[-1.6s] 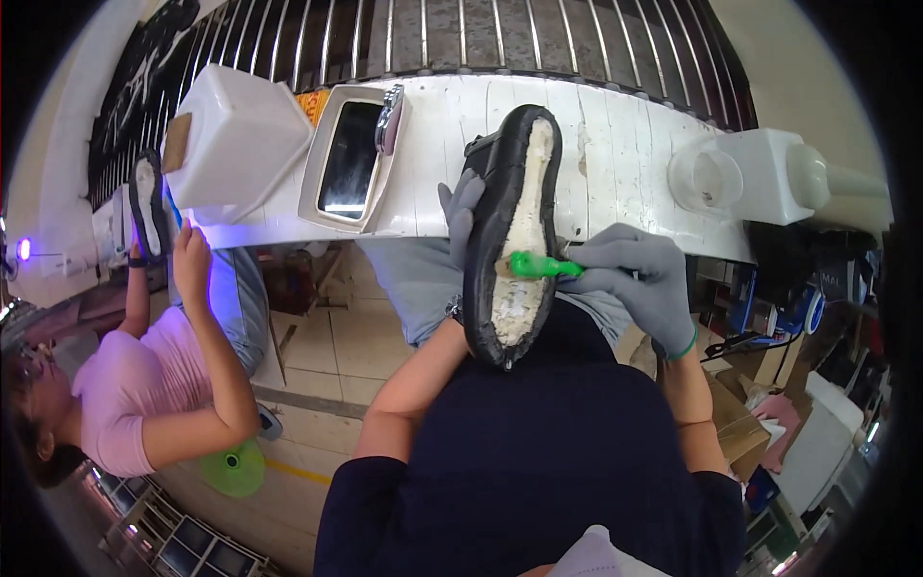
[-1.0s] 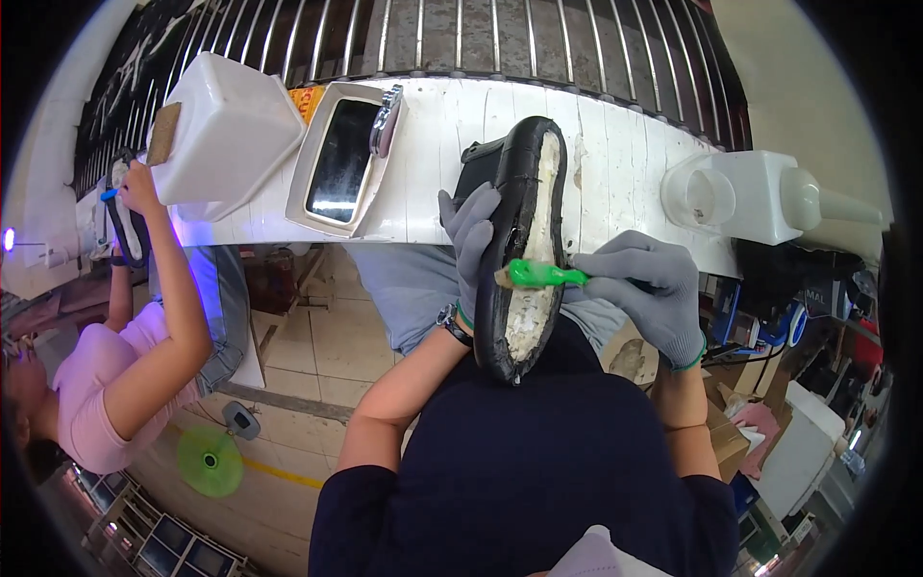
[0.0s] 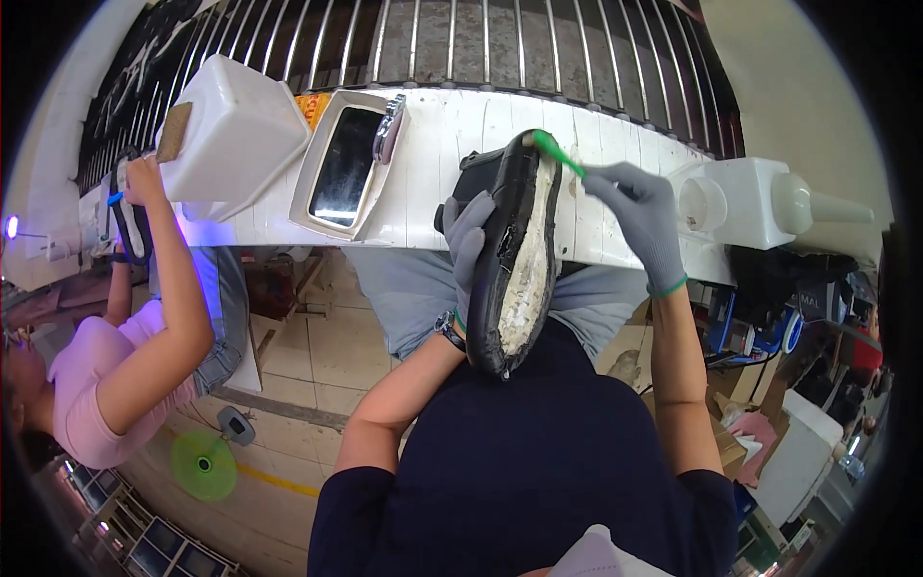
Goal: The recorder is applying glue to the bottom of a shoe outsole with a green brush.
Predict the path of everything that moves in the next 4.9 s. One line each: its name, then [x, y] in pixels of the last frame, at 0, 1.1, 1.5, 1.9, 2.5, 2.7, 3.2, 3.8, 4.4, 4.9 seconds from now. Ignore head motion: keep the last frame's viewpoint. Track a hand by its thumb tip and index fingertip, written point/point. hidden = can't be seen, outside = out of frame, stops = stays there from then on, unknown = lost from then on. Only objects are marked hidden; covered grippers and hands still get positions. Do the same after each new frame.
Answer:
green brush: [564, 157] [564, 275] [577, 164] [568, 174] [688, 219] [691, 217] [642, 237] [610, 177] [597, 72] [592, 97]
black boot with white underside: [511, 251] [528, 237] [530, 161] [520, 152] [475, 163] [473, 198] [532, 207] [549, 217] [551, 225] [556, 233]
left hand: [535, 260]/[483, 216] [557, 291]/[549, 172] [511, 229]/[543, 163] [500, 212]/[536, 149] [449, 175]/[435, 125] [433, 161]/[479, 155] [495, 151]/[525, 149] [532, 190]/[530, 145] [556, 224]/[532, 149] [553, 213]/[546, 173]
right hand: [591, 183]/[586, 175] [605, 274]/[597, 246] [634, 162]/[625, 129] [636, 171]/[629, 152] [693, 243]/[699, 244] [694, 243]/[692, 238] [675, 254]/[672, 224] [648, 208]/[642, 175] [652, 110]/[636, 87] [647, 116]/[636, 99]

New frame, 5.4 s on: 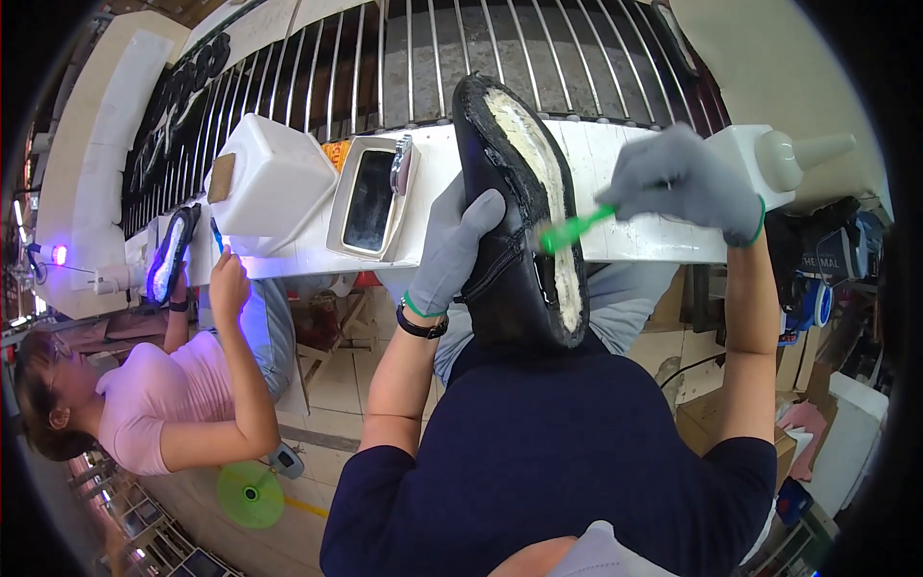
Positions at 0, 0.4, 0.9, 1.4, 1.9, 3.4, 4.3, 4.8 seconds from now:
green brush: [583, 225] [551, 123] [571, 178] [605, 275] [586, 245] [536, 179] [678, 171] [620, 167]
black boot with white underside: [519, 219] [531, 217] [525, 209] [538, 238] [548, 276] [491, 232] [496, 183] [469, 166]
left hand: [494, 188]/[506, 172] [506, 188]/[519, 178] [487, 168]/[506, 158] [513, 175]/[539, 179] [561, 242]/[594, 239] [470, 212]/[494, 198] [510, 214]/[470, 154] [467, 234]/[435, 181]
right hand: [625, 226]/[611, 205] [608, 140]/[592, 123] [616, 194]/[602, 175] [640, 269]/[624, 245] [621, 242]/[597, 217] [562, 208]/[556, 196] [677, 204]/[669, 190] [630, 196]/[622, 197]

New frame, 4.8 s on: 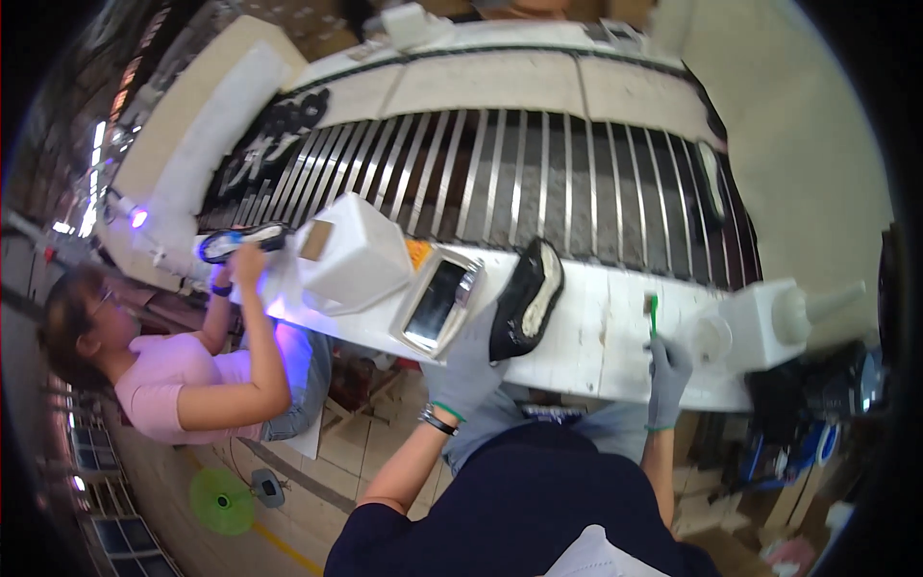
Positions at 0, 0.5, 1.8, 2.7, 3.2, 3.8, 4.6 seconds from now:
green brush: [653, 317] [648, 331] [696, 329] [672, 346] stops
black boot with white underside: [526, 299] [465, 193] hidden hidden hidden hidden hidden
black boot with white underside: [711, 183] [711, 183] [711, 183] [696, 172] [632, 106] [366, 162] hidden
left hand: [511, 355]/[496, 305] [445, 210]/[440, 195] [289, 73]/[290, 50] [707, 232]/[704, 183] [617, 97]/[610, 89] [350, 147]/[352, 146] [433, 81]/[433, 68]
right hand: [657, 345]/[650, 344] [650, 355]/[651, 345] [677, 366]/[675, 365] [650, 391]/[636, 392] [656, 408]/[646, 415] [703, 168]/[713, 179] [736, 198]/[747, 190]

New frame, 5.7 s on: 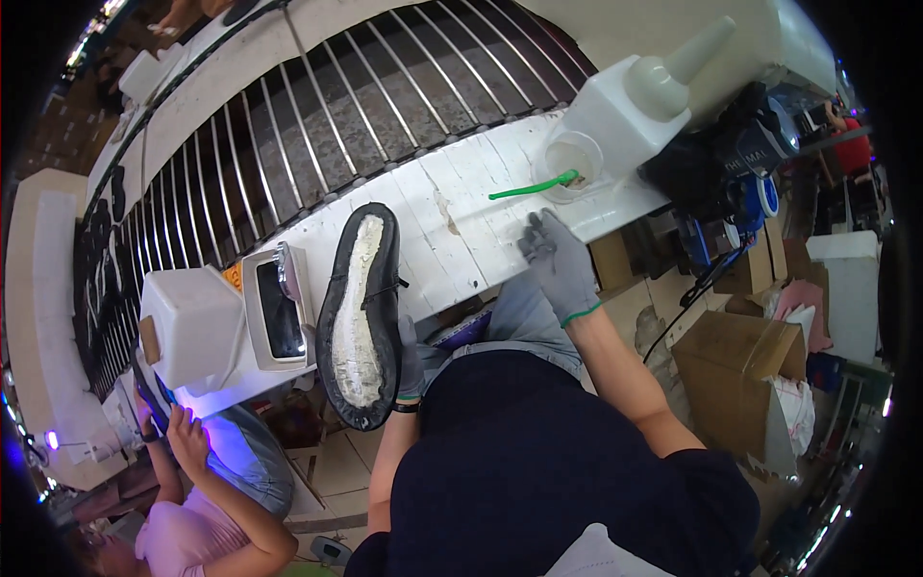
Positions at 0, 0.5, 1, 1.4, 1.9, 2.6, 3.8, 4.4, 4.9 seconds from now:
green brush: [535, 188] [552, 194] [585, 177] [582, 180] [454, 305] [453, 286] [411, 361] [330, 255] [348, 281]
black boot with white underside: [359, 314] [383, 314] [392, 313] [398, 309] [433, 299] [435, 299] [412, 312] [391, 264] [393, 249]
left hand: [401, 317]/[365, 299] [415, 321]/[367, 295] [428, 326]/[368, 305] [446, 322]/[376, 305] [466, 302]/[400, 297] [464, 300]/[398, 294] [459, 337]/[390, 271] [400, 320]/[408, 235] [396, 308]/[408, 241]
right hand: [548, 218]/[542, 212] [550, 197]/[538, 187] [600, 197]/[608, 189] [601, 188]/[582, 190] [501, 309]/[485, 292] [500, 277]/[491, 271] [482, 342]/[460, 322] [429, 201]/[393, 193] [443, 235]/[424, 220]

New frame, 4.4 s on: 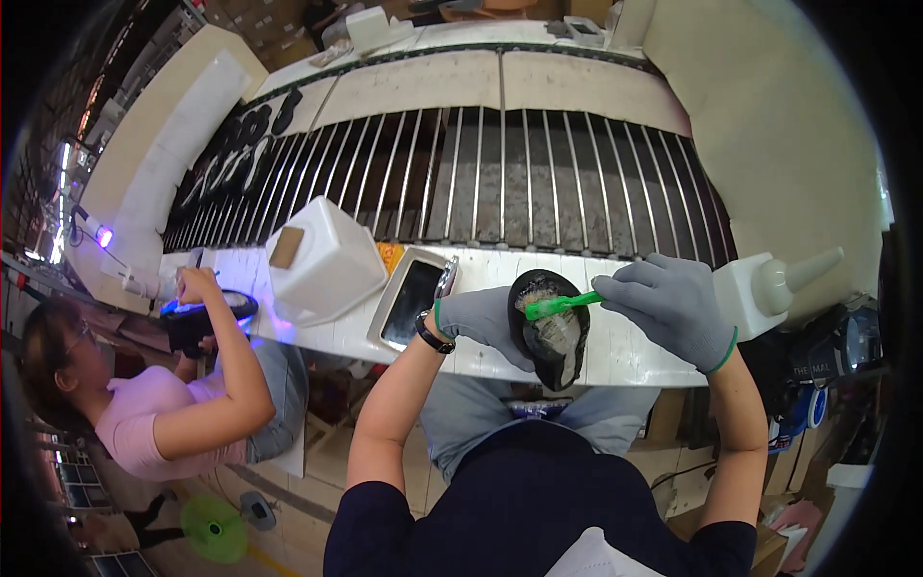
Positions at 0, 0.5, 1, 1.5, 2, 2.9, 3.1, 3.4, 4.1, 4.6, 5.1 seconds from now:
green brush: [568, 303] [568, 325] [581, 308] [708, 325] [689, 343] [604, 297] [596, 246] [598, 249] [602, 328] [620, 386] [616, 366]
black boot with white underside: [548, 327] [551, 317] [553, 328] [486, 291] [479, 335] [563, 341] [568, 341] [563, 341] [554, 330] [560, 351] [575, 394]
left hand: [532, 370]/[569, 314] [530, 360]/[563, 318] [534, 369]/[576, 312] [486, 336]/[486, 296] [463, 320]/[488, 306] [551, 321]/[553, 293] [567, 340]/[555, 296] [566, 339]/[556, 296] [530, 294]/[543, 291] [557, 292]/[579, 300] [607, 387]/[621, 381]
right hand: [617, 302]/[603, 286] [614, 329]/[609, 313] [629, 322]/[623, 303] [711, 341]/[716, 334] [695, 358]/[688, 353] [636, 314]/[627, 293] [630, 266]/[623, 250] [633, 256]/[626, 243] [637, 339]/[627, 324] [652, 381]/[637, 360] [643, 361]/[624, 342]

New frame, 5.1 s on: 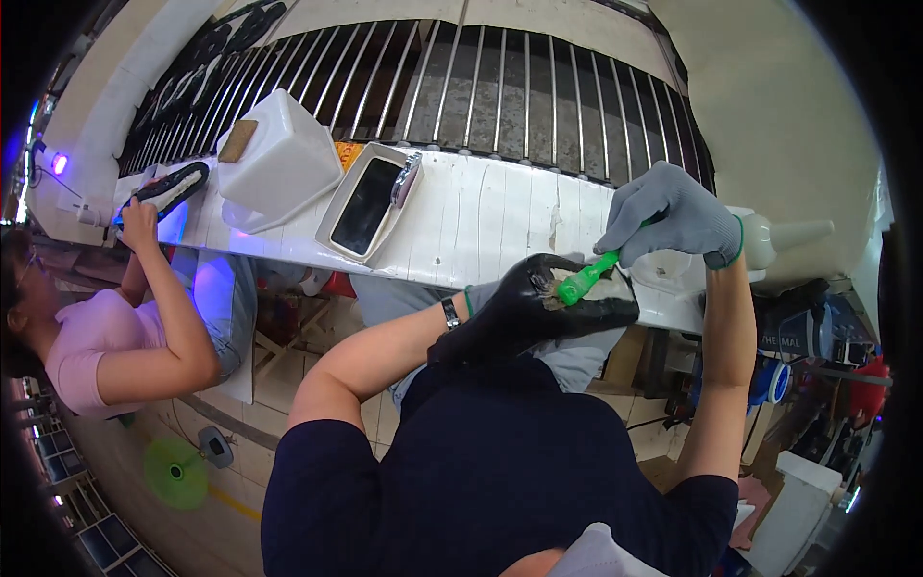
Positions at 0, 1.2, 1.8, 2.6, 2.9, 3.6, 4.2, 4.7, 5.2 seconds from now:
green brush: [593, 273] [609, 256] [608, 284] [658, 252] [626, 251] [624, 270] stops
black boot with white underside: [541, 306] [524, 249] [531, 301] [493, 224] [493, 216] [346, 35] [228, 58] [233, 87] hidden
left hand: [579, 302]/[593, 299] [520, 177]/[543, 192] [567, 246]/[591, 251] [499, 244]/[464, 186] [484, 284]/[473, 214] [285, 69]/[297, 76] [227, 68]/[216, 69] [236, 90]/[229, 88] [338, 65]/[339, 46]
right hand: [623, 272]/[603, 246] [632, 259]/[623, 238] [635, 285]/[618, 258] [646, 269]/[635, 258] [616, 267]/[605, 262] [642, 302]/[659, 302] [486, 236]/[509, 214] [475, 245]/[493, 217] [693, 116]/[709, 118]

